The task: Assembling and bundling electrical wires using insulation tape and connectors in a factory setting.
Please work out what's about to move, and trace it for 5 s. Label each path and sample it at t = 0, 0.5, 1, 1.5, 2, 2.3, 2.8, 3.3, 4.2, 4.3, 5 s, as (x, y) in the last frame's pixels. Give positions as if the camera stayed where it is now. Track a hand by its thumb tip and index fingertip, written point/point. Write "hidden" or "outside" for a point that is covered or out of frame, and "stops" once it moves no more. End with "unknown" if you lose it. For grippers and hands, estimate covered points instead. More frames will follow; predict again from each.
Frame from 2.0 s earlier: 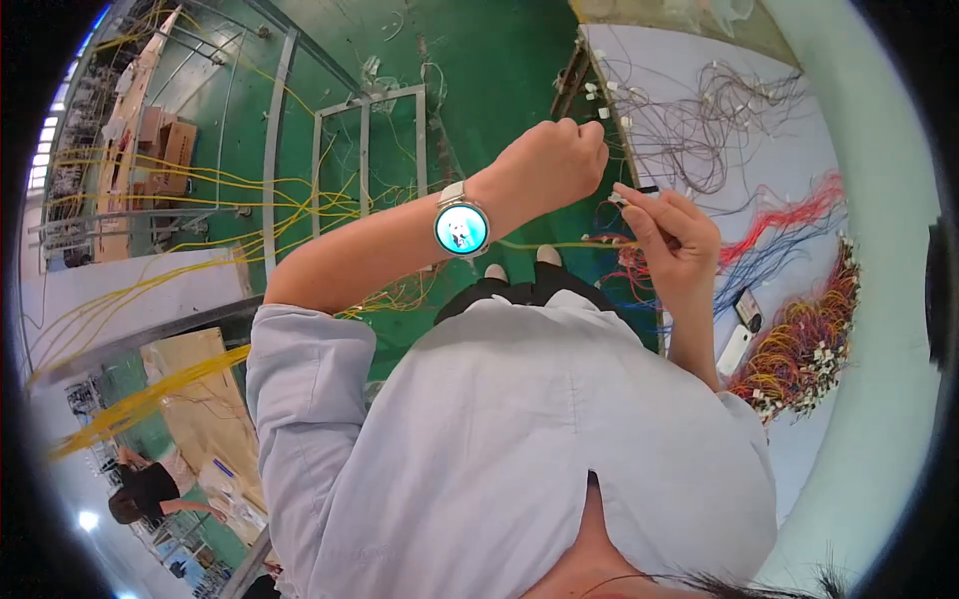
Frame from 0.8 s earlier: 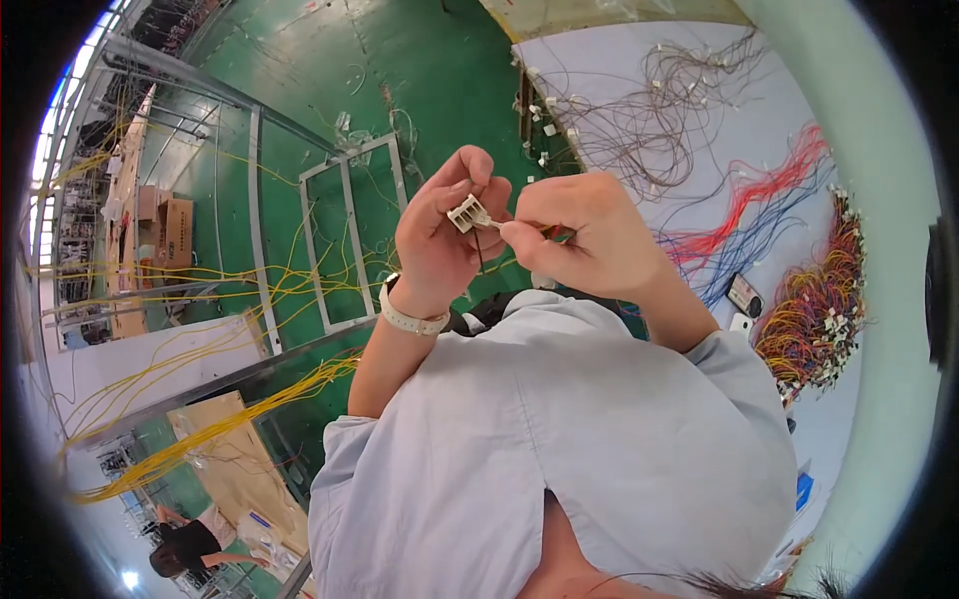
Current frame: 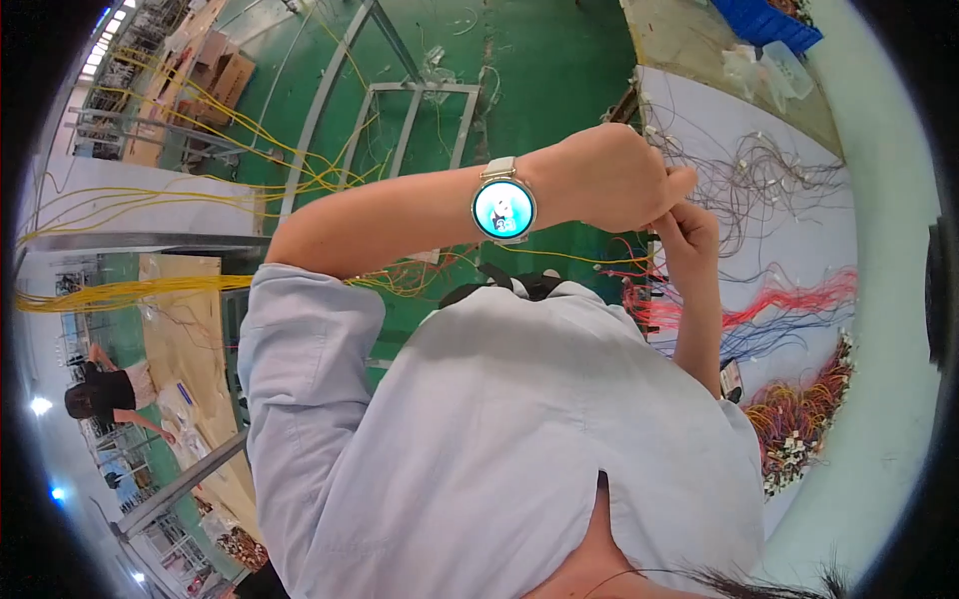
wire harness with white connectors: (643, 192) (634, 191) (624, 190) (611, 183) (564, 207) (577, 216) (317, 382) (401, 372) (450, 313) (303, 331) (343, 367)
left hand: (648, 198)/(645, 179) (649, 203)/(647, 187) (632, 167)/(645, 174) (602, 158)/(624, 150) (564, 173)/(568, 169) (607, 220)/(599, 212) (296, 374)/(308, 392) (400, 385)/(420, 370) (467, 327)/(476, 325) (324, 335)/(327, 332) (247, 408)/(248, 397)
right hand: (651, 203)/(636, 209) (653, 215)/(649, 222) (665, 229)/(676, 211) (637, 212)/(642, 192) (577, 233)/(584, 227) (582, 227)/(575, 217) (683, 230)/(674, 229) (471, 339)/(457, 345) (629, 276)/(620, 283) (660, 261)/(657, 266) (677, 217)/(673, 213)

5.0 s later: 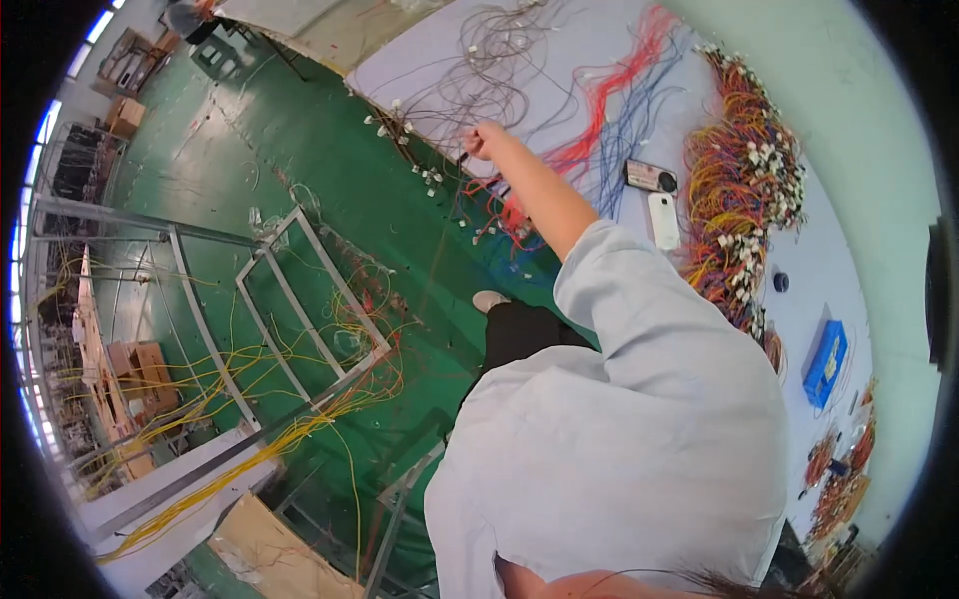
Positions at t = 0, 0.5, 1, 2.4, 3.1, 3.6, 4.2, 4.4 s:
wire harness with white connectors: (343, 469) (380, 471) (417, 427) (421, 416) (380, 574) (397, 561) (403, 495) (419, 502)
left hand: (317, 557)/(315, 550) (377, 464)/(389, 445) (421, 420)/(434, 425) (428, 415)/(430, 409) (354, 561)/(363, 543) (378, 543)/(386, 524) (394, 491)/(379, 476) (412, 489)/(405, 476)
right hand: (464, 132)/(457, 133) (401, 445)/(407, 446) (501, 436)/(505, 426) (470, 384)/(481, 382) (409, 550)/(406, 551) (434, 540)/(433, 541) (424, 482)/(427, 481) (433, 487)/(439, 487)

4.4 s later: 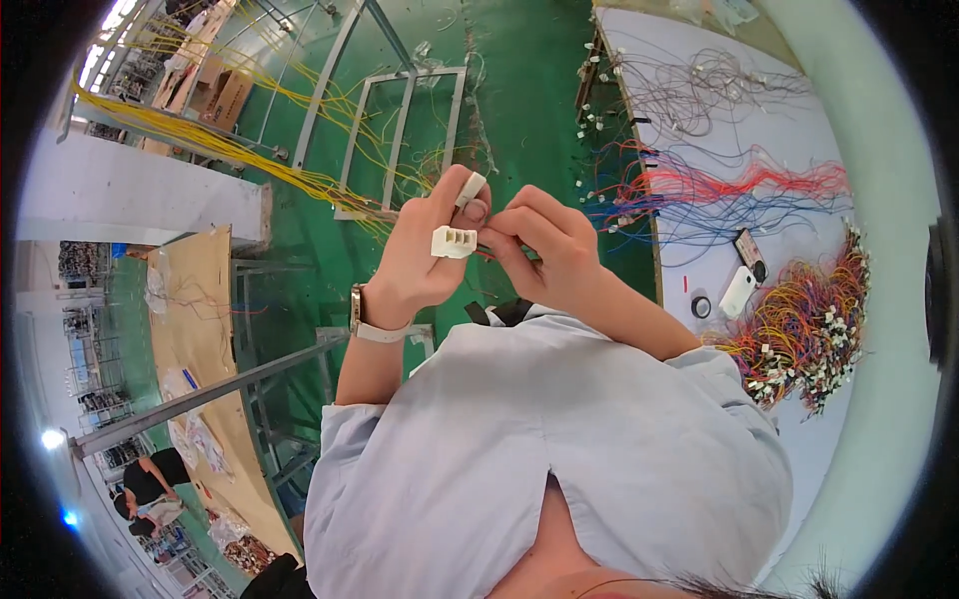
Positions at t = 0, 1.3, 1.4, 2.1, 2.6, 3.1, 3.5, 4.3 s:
wire harness with white connectors: (456, 238) (422, 215) (422, 214) (445, 209) (353, 201) (402, 189) (434, 185) (279, 161)
left hand: (466, 219)/(472, 203) (430, 177)/(470, 171) (433, 179)/(474, 172) (462, 183)/(491, 178) (372, 178)/(392, 176) (419, 166)/(426, 153) (441, 182)/(423, 161) (291, 140)/(302, 131)
right hand: (483, 236)/(495, 233) (470, 237)/(481, 228) (474, 238)/(483, 227) (485, 232)/(490, 233) (543, 245)/(543, 242) (532, 254)/(533, 250) (526, 250)/(534, 247) (574, 280)/(572, 285)

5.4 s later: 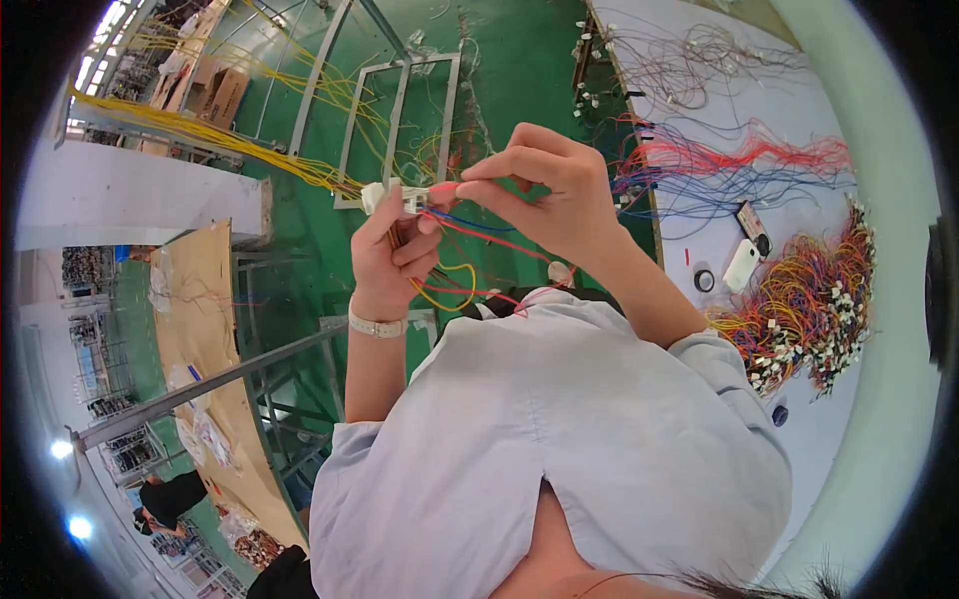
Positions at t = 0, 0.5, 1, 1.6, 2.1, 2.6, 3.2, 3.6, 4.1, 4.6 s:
wire harness with white connectors: (400, 199) (398, 200) (396, 209) (412, 200) (430, 203) (448, 195) (529, 171) (523, 188) (542, 176) (500, 184)
black insulation tape roll: (704, 280) (704, 280) (704, 280) (704, 280) (704, 280) (704, 280) (704, 280) (704, 280) (587, 226) (548, 215)
left hand: (384, 188)/(441, 189) (393, 184)/(451, 186) (397, 194)/(454, 181) (424, 183)/(450, 189) (445, 187)/(468, 202) (456, 189)/(460, 207) (540, 179)/(539, 176) (538, 187)/(535, 199) (563, 170)/(570, 179) (518, 166)/(525, 171)
right hand: (480, 186)/(478, 176) (492, 196)/(501, 185) (491, 189)/(509, 186) (493, 195)/(499, 198) (494, 191)/(498, 187) (498, 203)/(501, 201) (577, 194)/(578, 196) (688, 262)/(691, 251) (609, 233)/(590, 217) (573, 198)/(553, 197)

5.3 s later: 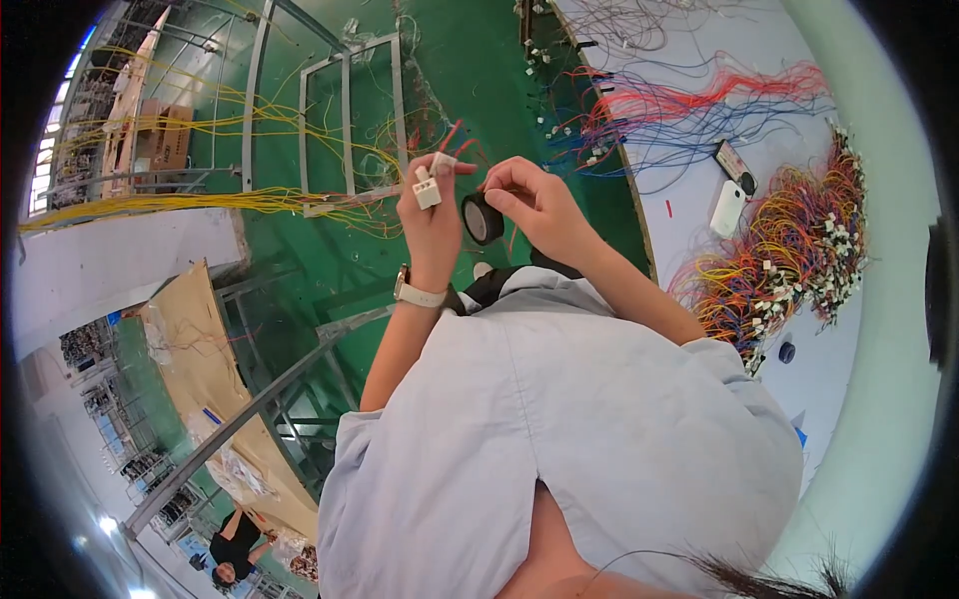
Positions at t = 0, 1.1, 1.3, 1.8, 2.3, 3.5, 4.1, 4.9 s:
wire harness with white connectors: (432, 184) (456, 195) (458, 198) (458, 199) (458, 203) (449, 210) (453, 216) (458, 246)
black insulation tape roll: (481, 219) (511, 219) (511, 221) (510, 228) (510, 241) (505, 259) (478, 181) (501, 271)
left hand: (443, 165)/(447, 166) (482, 187)/(480, 184) (487, 190)/(481, 186) (487, 190)/(481, 188) (492, 198)/(485, 200) (475, 190)/(467, 206) (474, 211)/(473, 226) (451, 250)/(448, 241)
right hand: (493, 198)/(493, 196) (505, 153)/(514, 150) (503, 156)/(512, 153) (501, 169)/(511, 162) (503, 169)/(510, 165) (509, 212)/(498, 172) (501, 210)/(494, 160) (522, 249)/(489, 237)

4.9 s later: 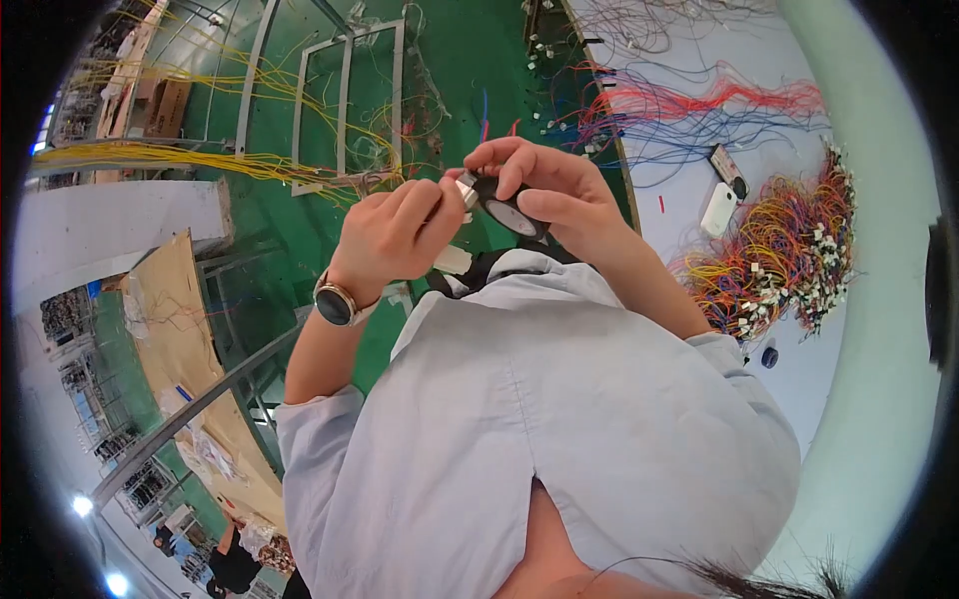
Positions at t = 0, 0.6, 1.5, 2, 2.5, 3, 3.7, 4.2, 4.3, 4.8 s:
wire harness with white connectors: (462, 202) (456, 200) (415, 187) (443, 170) (477, 190) (533, 210) (519, 267) (546, 269) (565, 288) (607, 319)
black insulation tape roll: (512, 214) (491, 179) (501, 179) (497, 195) (539, 182) (562, 182) (543, 230) (562, 228) (583, 243) (618, 241)
left hand: (454, 206)/(453, 195) (456, 182)/(453, 162) (431, 169)/(429, 168) (462, 150)/(462, 154) (497, 169)/(501, 187) (550, 197)/(558, 213) (534, 258)/(533, 262) (555, 260)/(547, 257) (575, 278)/(567, 269) (619, 302)/(608, 289)
right hand: (533, 198)/(499, 188) (503, 199)/(496, 168) (472, 172)/(479, 168) (482, 164)/(476, 166) (520, 190)/(514, 140) (567, 194)/(560, 150) (540, 232)/(537, 228) (566, 234)/(551, 223) (590, 249)/(567, 234) (619, 266)/(597, 225)

